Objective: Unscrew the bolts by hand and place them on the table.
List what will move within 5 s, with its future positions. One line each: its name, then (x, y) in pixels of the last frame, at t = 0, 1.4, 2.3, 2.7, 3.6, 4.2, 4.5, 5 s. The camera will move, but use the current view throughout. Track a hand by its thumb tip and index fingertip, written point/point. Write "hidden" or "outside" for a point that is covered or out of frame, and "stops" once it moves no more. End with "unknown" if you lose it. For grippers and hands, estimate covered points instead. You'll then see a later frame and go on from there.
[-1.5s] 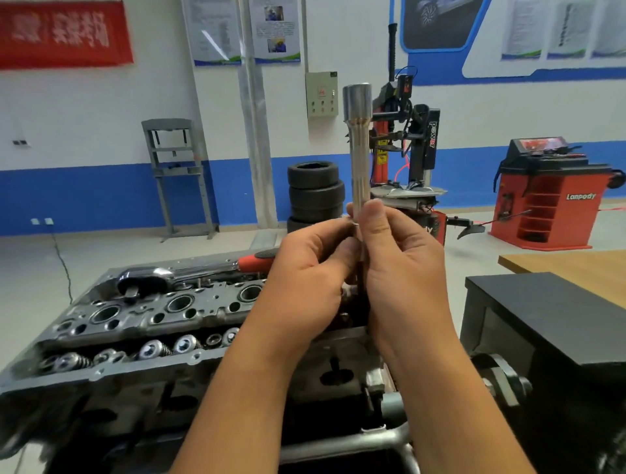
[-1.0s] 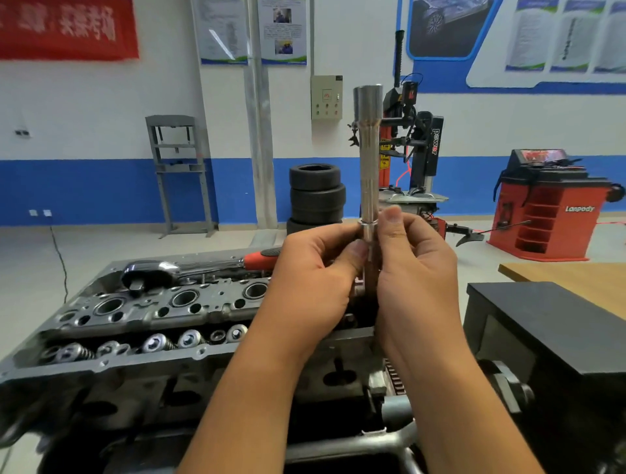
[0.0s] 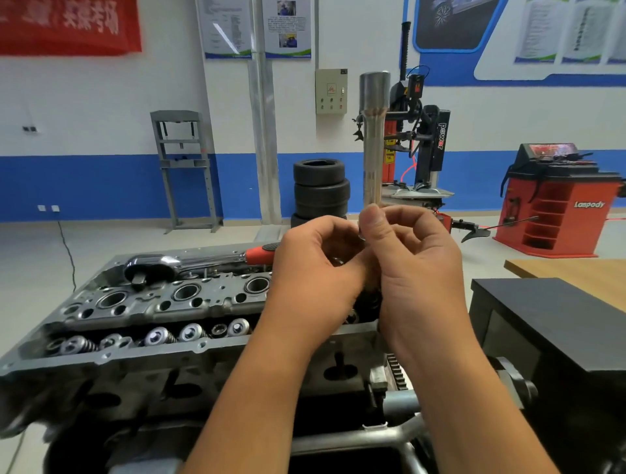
left hand: (381, 247)/(376, 236) (374, 241)/(388, 225) (366, 241)/(380, 231) (370, 240)/(387, 237) (371, 245)/(389, 233) (380, 249)/(381, 234) stops
right hand: (366, 210)/(368, 220) (379, 203)/(361, 220) (389, 201)/(351, 226) (392, 200)/(361, 224) (377, 212)/(361, 224) (374, 206)/(364, 223) (371, 211)/(359, 223) (371, 213)/(361, 226)

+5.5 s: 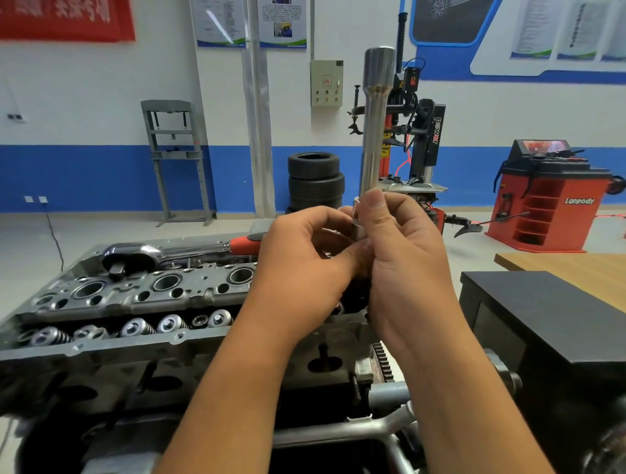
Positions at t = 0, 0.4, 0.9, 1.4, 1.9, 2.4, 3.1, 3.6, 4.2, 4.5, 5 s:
left hand: (371, 242)/(367, 227) (366, 237)/(364, 225) (367, 232)/(375, 227) (358, 232)/(375, 225) (360, 230)/(369, 220) (369, 236)/(364, 224) (367, 236)/(381, 217) (364, 235)/(386, 222) (368, 236)/(372, 222) (363, 226)/(381, 220) (361, 227)/(376, 215)
right hand: (369, 193)/(352, 209) (359, 196)/(353, 209) (372, 190)/(346, 216) (373, 192)/(338, 217) (356, 192)/(345, 211) (362, 193)/(352, 208) (385, 186)/(349, 210) (379, 189)/(344, 212) (372, 189)/(355, 207) (377, 186)/(353, 212) (375, 192)/(349, 210)

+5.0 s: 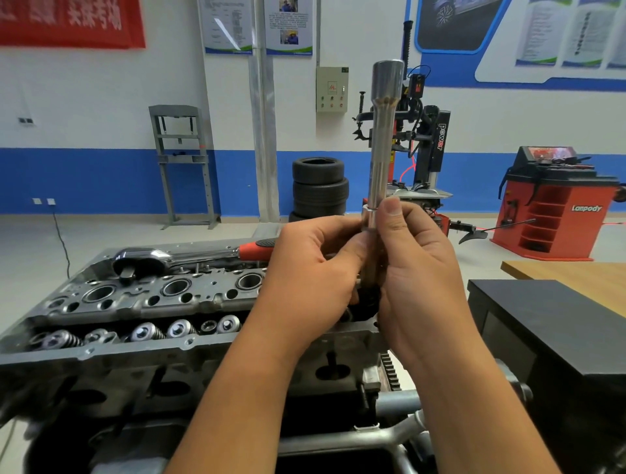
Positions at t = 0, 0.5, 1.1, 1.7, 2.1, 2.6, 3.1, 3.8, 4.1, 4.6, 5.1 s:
left hand: (371, 234)/(386, 223) (372, 241)/(380, 225) (380, 247)/(376, 234) (371, 238)/(391, 232) (370, 234)/(391, 225) (367, 231)/(386, 224) (376, 242)/(391, 221) (374, 238)/(389, 225) (376, 241)/(375, 229) (375, 242)/(376, 229) (379, 243)/(386, 230)
right hand: (386, 201)/(360, 218) (385, 201)/(355, 216) (374, 204)/(362, 221) (391, 200)/(361, 220) (376, 202)/(358, 217) (376, 206)/(354, 218) (385, 200)/(358, 215) (377, 204)/(364, 220) (370, 206)/(364, 219) (377, 204)/(364, 222) (387, 199)/(352, 223)

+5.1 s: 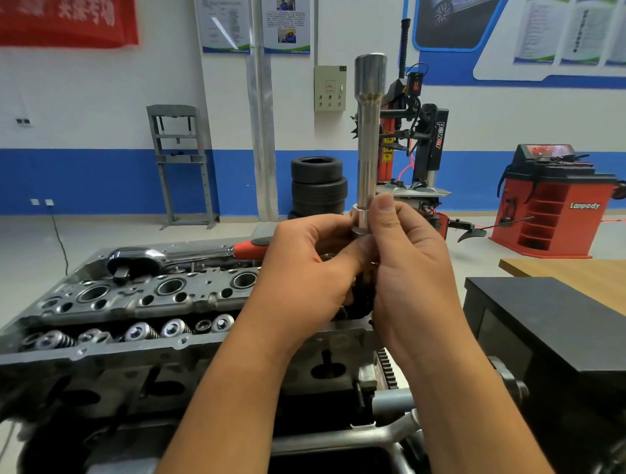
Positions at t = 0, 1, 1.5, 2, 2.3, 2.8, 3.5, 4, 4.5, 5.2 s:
left hand: (374, 241)/(381, 228) (366, 233)/(384, 223) (362, 230)/(377, 224) (365, 230)/(377, 223) (368, 235)/(377, 224) (368, 231)/(382, 225) (372, 242)/(374, 224) (375, 243)/(371, 230) (375, 244)/(380, 228) (372, 239)/(376, 226)
right hand: (381, 196)/(347, 221) (380, 197)/(345, 215) (381, 198)/(348, 216) (374, 202)/(347, 216) (371, 203)/(357, 220) (378, 196)/(349, 217) (372, 195)/(353, 214) (372, 201)/(359, 215) (365, 202)/(353, 220) (375, 197)/(354, 216)

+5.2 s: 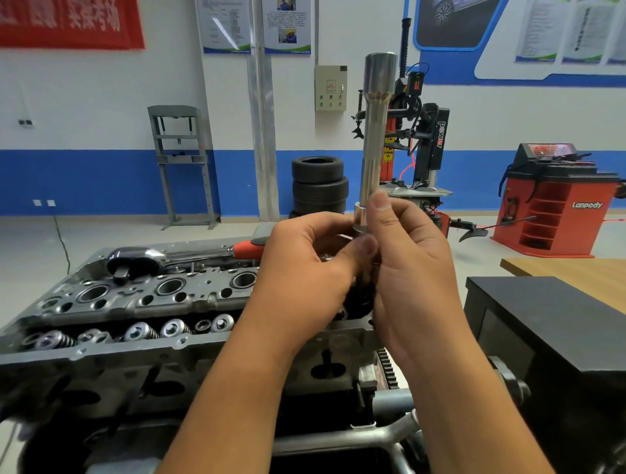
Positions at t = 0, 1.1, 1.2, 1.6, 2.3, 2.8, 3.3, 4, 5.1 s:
long chrome socket bit: (374, 128) (366, 129) (365, 130) (358, 131) (361, 130) (371, 130) (376, 128) stops
left hand: (371, 238)/(375, 225) (371, 247)/(373, 230) (370, 246)/(379, 225) (368, 250)/(378, 230) (374, 258)/(372, 231) (366, 254)/(393, 233) (370, 253)/(386, 237) (371, 261)/(369, 243) (367, 243)/(375, 233)
right hand: (374, 195)/(353, 215) (362, 204)/(356, 221) (372, 200)/(350, 217) (358, 203)/(354, 219) (361, 197)/(353, 216) (355, 207)/(356, 218) (373, 199)/(347, 217) (356, 201)/(354, 218) (358, 200)/(355, 218)

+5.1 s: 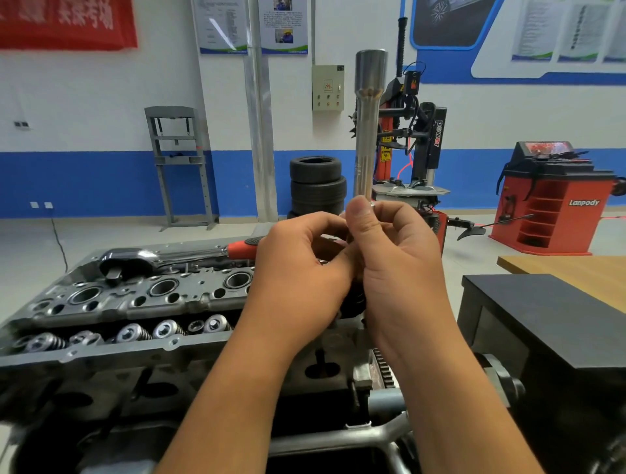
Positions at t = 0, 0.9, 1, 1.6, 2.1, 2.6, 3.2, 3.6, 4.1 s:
right hand: (349, 198)/(347, 217) (365, 194)/(355, 215) (362, 197)/(353, 217) (342, 210)/(350, 221) (353, 201)/(352, 217) (360, 197)/(348, 219) (378, 193)/(345, 218) (373, 195)/(342, 217) (368, 191)/(347, 218)

